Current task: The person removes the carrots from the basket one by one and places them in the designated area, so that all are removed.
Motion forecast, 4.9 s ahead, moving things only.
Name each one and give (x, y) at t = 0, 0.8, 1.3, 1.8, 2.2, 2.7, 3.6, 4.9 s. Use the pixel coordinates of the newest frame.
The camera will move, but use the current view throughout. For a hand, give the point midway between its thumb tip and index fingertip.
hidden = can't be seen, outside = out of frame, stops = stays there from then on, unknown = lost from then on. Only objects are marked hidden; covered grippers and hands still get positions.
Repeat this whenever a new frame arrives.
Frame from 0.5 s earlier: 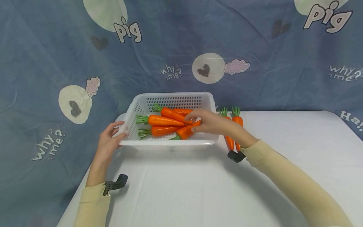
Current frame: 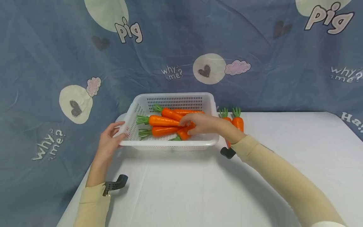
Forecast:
orange toy carrot with green top: (187, 131) (186, 132) (186, 132) (184, 131) (181, 127) (179, 118) (183, 105) (197, 103)
right hand: (179, 129) (178, 132) (177, 133) (174, 133) (171, 128) (168, 117) (176, 99) (191, 92)

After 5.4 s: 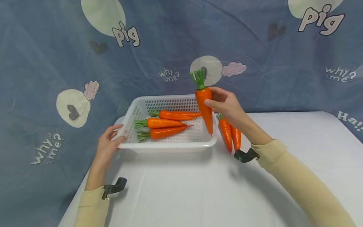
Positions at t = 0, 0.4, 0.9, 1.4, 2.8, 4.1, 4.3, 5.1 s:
orange toy carrot with green top: (205, 107) (217, 111) (230, 117) (243, 122) (253, 129) (252, 133) stops
right hand: (199, 96) (208, 99) (219, 105) (230, 110) (244, 118) (242, 125) stops

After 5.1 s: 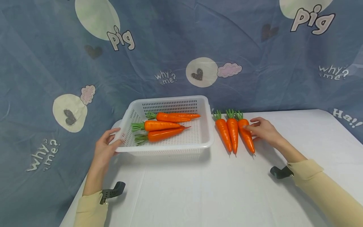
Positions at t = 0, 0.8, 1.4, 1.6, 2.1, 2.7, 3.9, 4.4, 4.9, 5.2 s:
orange toy carrot with green top: (246, 134) (241, 128) stops
right hand: (241, 125) (239, 120) (222, 121) (214, 123) (197, 129) (185, 132) (163, 128) (158, 120) (149, 125) (148, 126)

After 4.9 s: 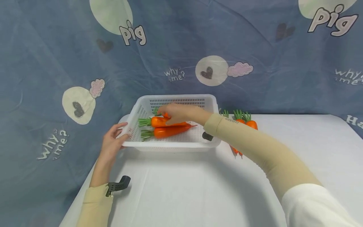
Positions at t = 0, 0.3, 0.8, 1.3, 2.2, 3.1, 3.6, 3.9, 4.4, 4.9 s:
orange toy carrot with green top: (165, 122) (165, 122) (165, 127) (167, 123) (168, 125) (171, 117) (173, 111) (175, 108) (181, 100) (191, 98)
right hand: (156, 121) (154, 123) (154, 124) (156, 127) (157, 121) (160, 112) (163, 105) (165, 103) (172, 95) (182, 92)

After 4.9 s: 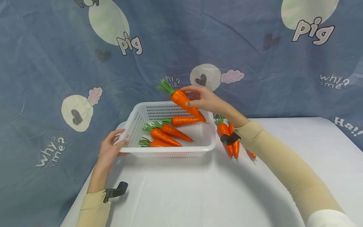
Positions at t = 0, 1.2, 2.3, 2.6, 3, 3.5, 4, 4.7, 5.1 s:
orange toy carrot with green top: (187, 103) (214, 110) (243, 116) (248, 119) (257, 124) (262, 133) (263, 137) (259, 139) (258, 139)
right hand: (178, 98) (206, 105) (236, 110) (242, 112) (251, 116) (256, 125) (255, 129) (254, 132) (256, 133)

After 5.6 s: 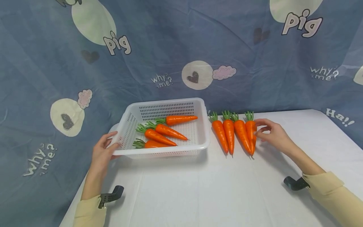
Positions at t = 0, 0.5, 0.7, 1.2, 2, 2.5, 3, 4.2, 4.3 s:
right hand: (248, 127) (237, 127) (231, 127) (216, 129) (190, 133) (172, 137) (160, 139) (145, 138) (144, 139)

